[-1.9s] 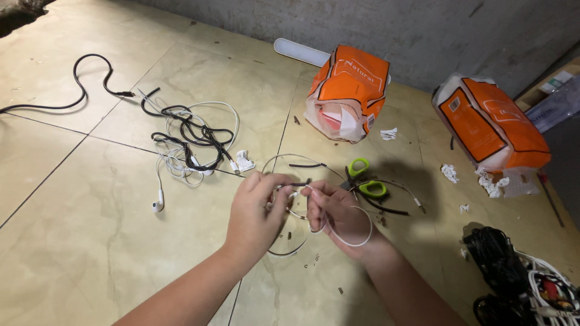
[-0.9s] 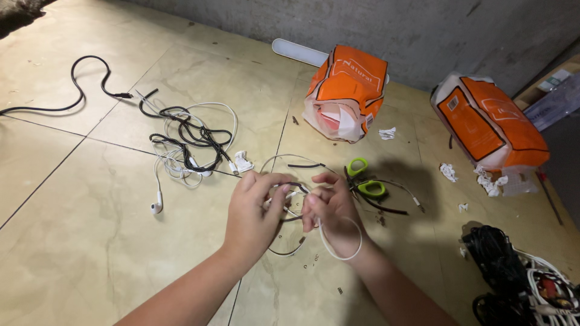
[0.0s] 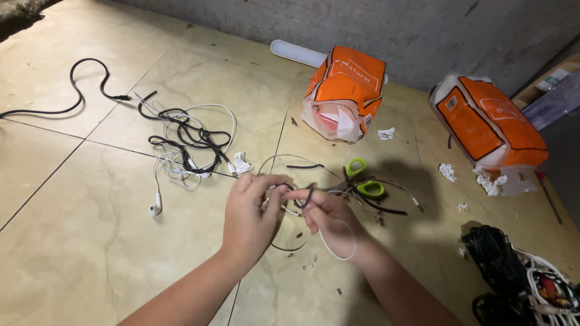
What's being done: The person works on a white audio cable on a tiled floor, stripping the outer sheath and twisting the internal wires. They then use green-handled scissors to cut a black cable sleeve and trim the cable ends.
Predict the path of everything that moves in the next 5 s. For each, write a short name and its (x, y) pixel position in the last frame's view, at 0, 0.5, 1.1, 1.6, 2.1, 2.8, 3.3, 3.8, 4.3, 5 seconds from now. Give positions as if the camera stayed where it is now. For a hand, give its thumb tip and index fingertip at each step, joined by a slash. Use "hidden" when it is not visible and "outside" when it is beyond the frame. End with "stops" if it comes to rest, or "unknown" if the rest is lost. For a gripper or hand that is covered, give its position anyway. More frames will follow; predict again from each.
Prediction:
white audio cable: (312, 210) (305, 199) (314, 209) (302, 209) (304, 202) (308, 207) (307, 213) (304, 200) (309, 207) (303, 210)
black spiral cable sleeve: (306, 197) (295, 173) (294, 191) (306, 197) (298, 174) (296, 188) (308, 198) (313, 165) (296, 192) (300, 205)
right hand: (308, 210)/(287, 199) (298, 214)/(299, 177) (307, 198)/(301, 210) (307, 209)/(289, 203) (310, 205)/(302, 184) (309, 196)/(300, 202) (307, 210)/(289, 203) (304, 208)/(306, 171) (305, 201)/(307, 200) (308, 217)/(286, 209)

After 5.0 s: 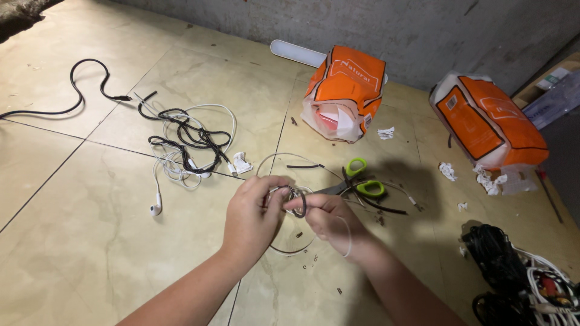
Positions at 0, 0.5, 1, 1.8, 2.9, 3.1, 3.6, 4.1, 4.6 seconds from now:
white audio cable: (304, 210) (309, 207) (312, 207) (310, 203) (306, 203) (306, 201) (308, 202) (303, 202) (305, 194)
black spiral cable sleeve: (301, 205) (297, 184) (298, 185) (303, 185) (298, 199) (297, 198) (297, 202) (300, 191) (305, 171)
right hand: (309, 217)/(287, 209) (303, 205)/(299, 202) (311, 196)/(302, 205) (310, 198)/(298, 191) (305, 203)/(310, 191) (303, 200)/(300, 202) (309, 196)/(298, 189) (303, 208)/(294, 189) (311, 205)/(309, 175)

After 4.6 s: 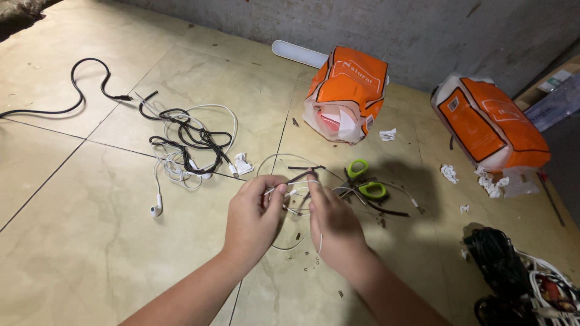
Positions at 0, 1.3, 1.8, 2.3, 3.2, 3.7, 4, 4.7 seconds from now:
black spiral cable sleeve: (306, 173) (303, 185) (297, 179) (302, 203) (304, 191) (300, 183) (307, 177) (303, 183)
left hand: (282, 188)/(280, 185) (291, 196)/(290, 192) (287, 193)/(288, 187) (285, 191)/(285, 188) (290, 199)/(288, 196) (284, 191)/(284, 190) (282, 188)/(279, 188) (292, 197)/(291, 192)
right hand: (312, 207)/(310, 177) (308, 203)/(300, 190) (315, 211)/(301, 188) (316, 204)/(312, 199) (309, 202)/(305, 201) (313, 207)/(302, 189) (316, 209)/(305, 185) (306, 203)/(309, 205)

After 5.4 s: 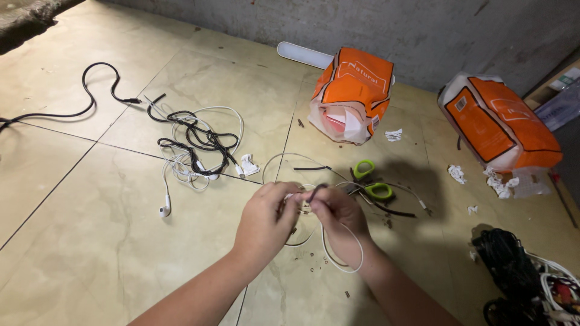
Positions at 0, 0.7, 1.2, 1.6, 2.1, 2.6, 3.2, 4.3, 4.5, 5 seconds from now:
black spiral cable sleeve: (316, 189) (315, 172) (324, 182) (324, 183) (322, 183) (305, 196) (323, 180) (322, 181) (322, 181) (314, 179)
right hand: (312, 203)/(305, 199) (317, 203)/(317, 177) (317, 204)/(317, 199) (315, 197)/(315, 204) (315, 203)/(306, 197) (314, 210)/(301, 195) (313, 206)/(317, 199) (314, 203)/(312, 209) (315, 200)/(312, 207) (316, 200)/(303, 187)

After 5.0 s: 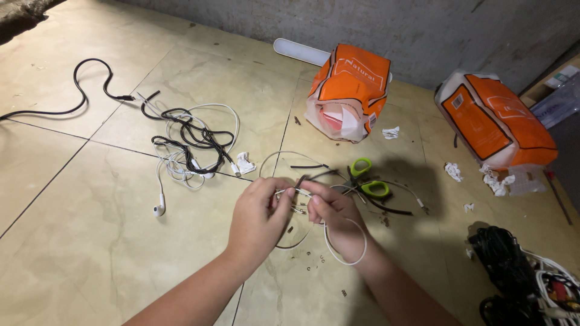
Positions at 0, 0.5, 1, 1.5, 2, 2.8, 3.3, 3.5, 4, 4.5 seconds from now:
white audio cable: (310, 199) (308, 200) (316, 197) (315, 206) (316, 207) (313, 203) (311, 203) (315, 202) (312, 183) (318, 186)
black spiral cable sleeve: (310, 177) (300, 213) (305, 208) (310, 217) (311, 216) (310, 215) (313, 190) (309, 196) (306, 192) (305, 199)
left hand: (291, 193)/(289, 187) (288, 190)/(288, 185) (295, 197)/(294, 191) (295, 196)/(295, 188) (294, 195)/(296, 187) (299, 199)/(301, 192) (298, 200)/(298, 192) (293, 193)/(292, 184) (290, 189)/(289, 180) (301, 194)/(299, 188)
right hand: (313, 199)/(300, 186) (317, 204)/(305, 188) (311, 203)/(317, 179) (306, 200)/(311, 202) (309, 200)/(316, 201) (315, 190)/(310, 202) (311, 199)/(308, 193) (309, 199)/(303, 195) (313, 199)/(311, 171) (316, 195)/(327, 175)

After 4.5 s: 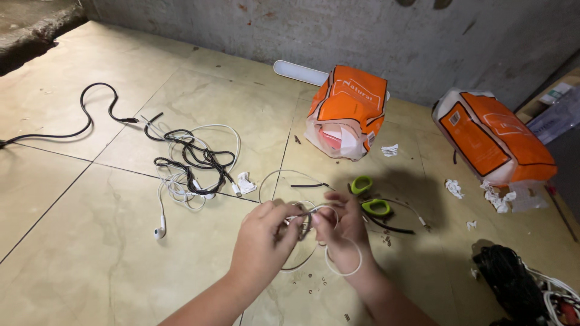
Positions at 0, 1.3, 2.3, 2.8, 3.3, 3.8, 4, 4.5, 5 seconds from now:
white audio cable: (317, 212) (315, 228) (315, 227) (316, 227) (316, 225) (315, 228) (305, 218) (311, 205) (312, 216)
black spiral cable sleeve: (304, 225) (303, 226) (305, 245) (303, 248) (301, 225) (308, 230) (298, 223) (317, 194) (307, 198)
left hand: (300, 221)/(298, 215) (295, 218)/(295, 207) (300, 222)/(297, 220) (297, 223)/(294, 222) (292, 216)/(289, 215) (287, 219)/(288, 217) (289, 215)/(287, 219) (287, 210)/(282, 212) (292, 214)/(289, 208)
right hand: (316, 220)/(327, 200) (307, 223)/(307, 216) (307, 225)/(306, 221) (308, 224)/(305, 234) (313, 220)/(301, 212) (317, 227)/(310, 231) (307, 236)/(297, 231) (318, 221)/(329, 183) (312, 221)/(319, 205)

